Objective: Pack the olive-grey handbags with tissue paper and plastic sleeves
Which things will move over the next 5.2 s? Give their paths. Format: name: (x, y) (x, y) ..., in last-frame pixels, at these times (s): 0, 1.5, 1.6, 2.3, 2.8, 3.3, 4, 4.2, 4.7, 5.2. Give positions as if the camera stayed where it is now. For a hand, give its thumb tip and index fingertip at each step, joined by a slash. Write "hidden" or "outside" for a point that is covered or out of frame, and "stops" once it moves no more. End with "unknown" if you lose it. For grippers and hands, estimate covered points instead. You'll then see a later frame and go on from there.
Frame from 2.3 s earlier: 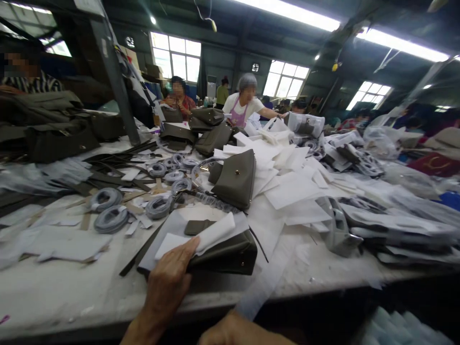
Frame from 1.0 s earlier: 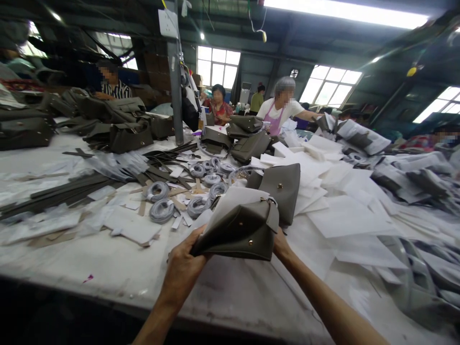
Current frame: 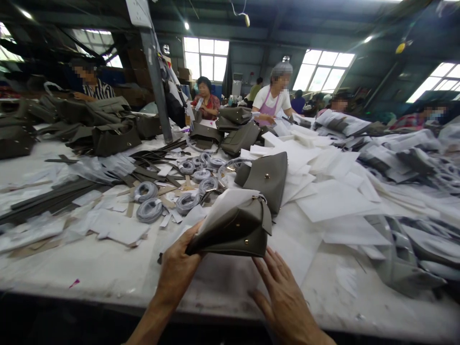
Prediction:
olive-grey handbag with tissue-covered flap: (229, 227) (226, 220) (226, 220) (227, 245) (227, 215) (230, 218) (227, 220) (225, 219) (220, 217) (225, 242)
translucent wrapping strip: (246, 287) (253, 283) (253, 279) (254, 318) (230, 308) (260, 295) (273, 276) (271, 280) (271, 279) (273, 291)
left hand: (201, 245)/(202, 223) (201, 241)/(204, 219) (202, 241)/(203, 220) (198, 259)/(217, 232) (202, 239)/(204, 215) (200, 241)/(205, 217) (199, 241)/(202, 218) (197, 241)/(200, 218) (196, 239)/(197, 217) (194, 254)/(210, 235)
right hand: (258, 282)/(255, 253) (256, 306)/(254, 275) (252, 305)/(249, 284) (277, 302)/(278, 302) (235, 287)/(229, 263) (270, 235)/(270, 227) (278, 229)/(281, 215) (277, 231)/(276, 223) (275, 237)/(274, 241) unknown

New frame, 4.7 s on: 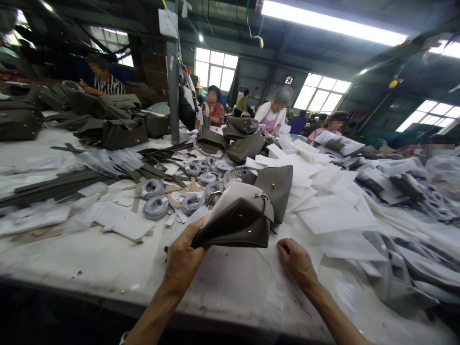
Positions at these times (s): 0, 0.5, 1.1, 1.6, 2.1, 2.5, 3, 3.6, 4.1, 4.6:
olive-grey handbag with tissue-covered flap: (231, 219) (235, 243) (235, 257) (240, 254) (240, 259) (238, 259) (236, 258) (233, 258) (234, 260) (234, 262)
white rectangular foam pad: hidden (221, 231) (235, 264) (236, 252) (240, 271) (238, 266) (234, 268) (232, 267) stops
translucent wrapping strip: (273, 287) (277, 299) (282, 318) (273, 270) (266, 234) (249, 227) (261, 229) (266, 261) (269, 278) (269, 277)
left hand: (207, 239)/(209, 217) (204, 254)/(222, 236) (248, 284)/(250, 267) (239, 271)/(260, 255) (256, 292)/(265, 273) (253, 288)/(264, 267) (246, 290)/(259, 271) (249, 289)/(260, 271) (255, 293)/(268, 274) (248, 288)/(269, 272)

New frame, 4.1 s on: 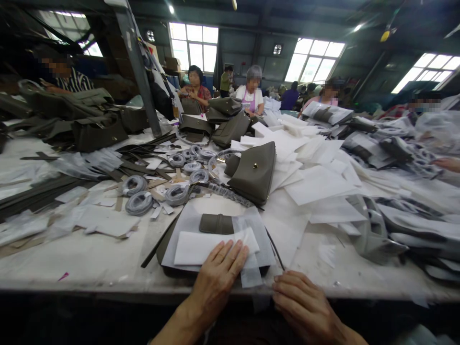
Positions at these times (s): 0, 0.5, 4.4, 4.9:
white rectangular foam pad: (216, 247) (216, 246) (220, 236) (220, 237)
translucent wrapping strip: (247, 253) (248, 252) (248, 240) (252, 240)
left hand: (235, 269)/(249, 250) (231, 265)/(250, 247) (241, 258)/(255, 252) (245, 268)/(253, 256)
right hand: (283, 304)/(271, 299) (269, 295)/(259, 300) unknown

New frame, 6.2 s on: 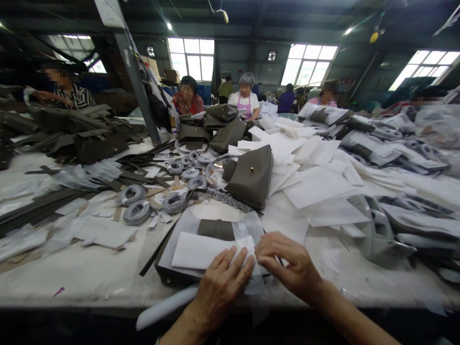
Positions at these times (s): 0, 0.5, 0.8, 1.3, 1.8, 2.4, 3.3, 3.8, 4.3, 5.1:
translucent wrapping strip: (246, 244) (248, 257) (249, 257) (250, 253) (249, 255) (251, 260) (250, 268) (251, 268) (247, 249) (248, 248)
left hand: (246, 278)/(254, 259) (243, 279)/(255, 260) (242, 278)/(255, 259) (241, 276)/(254, 258) (244, 278)/(255, 261) (241, 274)/(255, 260) (239, 274)/(254, 260) (244, 276)/(253, 263) (245, 285)/(249, 271) (240, 266)/(248, 261)
right hand: (253, 257)/(251, 259) (243, 225)/(244, 227) (226, 221)/(233, 223) (241, 218)/(244, 224) (277, 284)/(268, 277) (268, 311)/(255, 309) (266, 328)/(251, 328) (267, 282)/(253, 285) (259, 264)/(254, 271) (248, 240)/(249, 243)

